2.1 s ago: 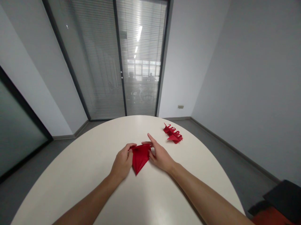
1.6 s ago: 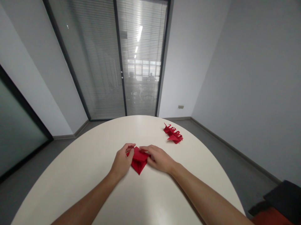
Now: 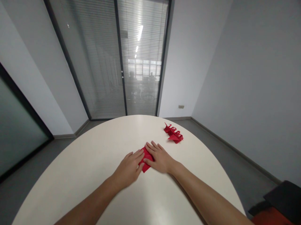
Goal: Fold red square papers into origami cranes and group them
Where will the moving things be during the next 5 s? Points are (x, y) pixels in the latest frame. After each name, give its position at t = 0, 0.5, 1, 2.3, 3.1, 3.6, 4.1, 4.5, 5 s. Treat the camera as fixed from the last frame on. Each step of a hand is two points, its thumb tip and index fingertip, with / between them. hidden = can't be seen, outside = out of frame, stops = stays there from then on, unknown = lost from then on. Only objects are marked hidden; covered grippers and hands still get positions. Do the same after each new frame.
red origami paper: (146, 159) (142, 154) (141, 152) (144, 153) (143, 154) (142, 154) (142, 152) stops
right hand: (144, 161)/(144, 145) (145, 165)/(139, 155) (147, 161)/(141, 151) (150, 152)/(146, 145) (147, 154)/(144, 152) (143, 166)/(141, 150) (143, 163)/(140, 150) (149, 156)/(144, 152) (146, 159)/(142, 155)

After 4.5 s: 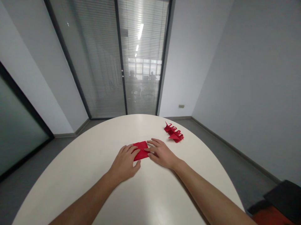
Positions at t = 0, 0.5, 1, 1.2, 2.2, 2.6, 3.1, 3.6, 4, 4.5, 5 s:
left hand: (139, 161)/(142, 152) (140, 159)/(142, 151) (138, 154)/(140, 154) (136, 153)/(139, 152) (137, 157)/(142, 151) (136, 156)/(137, 147) (136, 154)/(134, 145) (137, 156)/(138, 146) (141, 161)/(141, 148) (142, 162)/(144, 146) (140, 156)/(140, 144)
right hand: (150, 155)/(144, 151) (146, 158)/(143, 153) (147, 154)/(145, 155) (149, 153)/(145, 152) (148, 158)/(146, 160) (147, 165)/(140, 159) (146, 167)/(139, 161) (147, 165)/(141, 166) (148, 155)/(141, 149) (149, 154)/(144, 142) (151, 151)/(147, 151)

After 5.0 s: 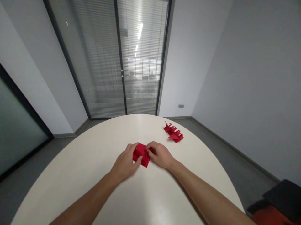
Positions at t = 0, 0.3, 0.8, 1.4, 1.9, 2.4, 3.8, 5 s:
left hand: (139, 156)/(140, 144) (137, 153)/(138, 147) (134, 151)/(136, 152) (136, 151)/(136, 154) (134, 151)/(138, 147) (134, 152)/(135, 145) (134, 154)/(132, 146) (138, 154)/(140, 149)
right hand: (150, 151)/(146, 151) (150, 147)/(148, 147) (148, 149)/(149, 147) (147, 149)/(148, 149) (147, 150)/(146, 147) (144, 155)/(142, 150) (142, 166)/(137, 157) (147, 152)/(147, 155)

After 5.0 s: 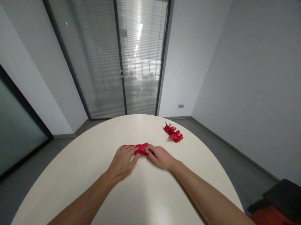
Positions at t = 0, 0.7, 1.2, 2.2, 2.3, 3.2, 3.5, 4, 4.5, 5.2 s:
left hand: (138, 155)/(140, 149) (133, 148)/(134, 145) (130, 149)/(130, 141) (139, 160)/(144, 154) (138, 160)/(144, 155) (137, 161)/(142, 152) (137, 161)/(142, 155) (137, 161)/(141, 157) (138, 156)/(140, 157) (135, 156)/(141, 156)
right hand: (147, 152)/(147, 155) (148, 145)/(148, 145) (149, 147)/(148, 146) (147, 152)/(144, 153) (148, 153)/(144, 153) (147, 163)/(142, 157) (145, 158)/(144, 159) (145, 160)/(144, 159) (147, 155)/(144, 154) (150, 153)/(144, 154)

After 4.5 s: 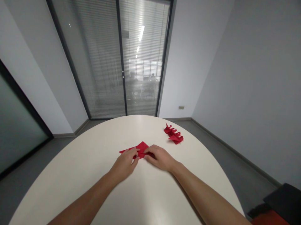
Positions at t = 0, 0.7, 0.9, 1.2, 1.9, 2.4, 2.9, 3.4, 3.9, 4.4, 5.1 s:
left hand: (138, 157)/(140, 158) (135, 157)/(140, 157) (133, 157)/(139, 156) (138, 159)/(140, 152) (138, 163)/(142, 153) (137, 165)/(143, 154) (139, 166)/(145, 154) (139, 165)/(143, 155) (141, 167)/(148, 160) (140, 172)/(146, 171) (141, 171)/(148, 171)
right hand: (146, 156)/(143, 155) (150, 154)/(143, 155) (148, 157)/(144, 160) (147, 161)/(142, 162) (153, 150)/(146, 149) (150, 152)/(147, 151) (150, 153)/(147, 147) (149, 154)/(144, 152) (147, 154)/(143, 154) (146, 158)/(143, 152) (146, 153)/(144, 149)

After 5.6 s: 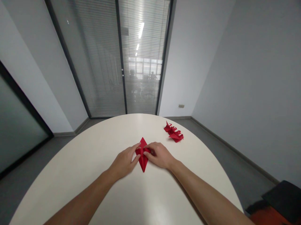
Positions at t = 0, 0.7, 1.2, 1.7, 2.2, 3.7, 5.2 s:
left hand: (138, 155)/(141, 144) (134, 156)/(141, 153) (134, 153)/(137, 153) (134, 153)/(135, 153) (133, 152)/(133, 154) (136, 155)/(139, 146) (139, 159)/(140, 146)
right hand: (145, 153)/(143, 150) (153, 155)/(149, 154) (152, 154)/(149, 150) (150, 150)/(149, 149) (148, 150)/(150, 149) (147, 155)/(143, 151) (152, 154)/(145, 151)

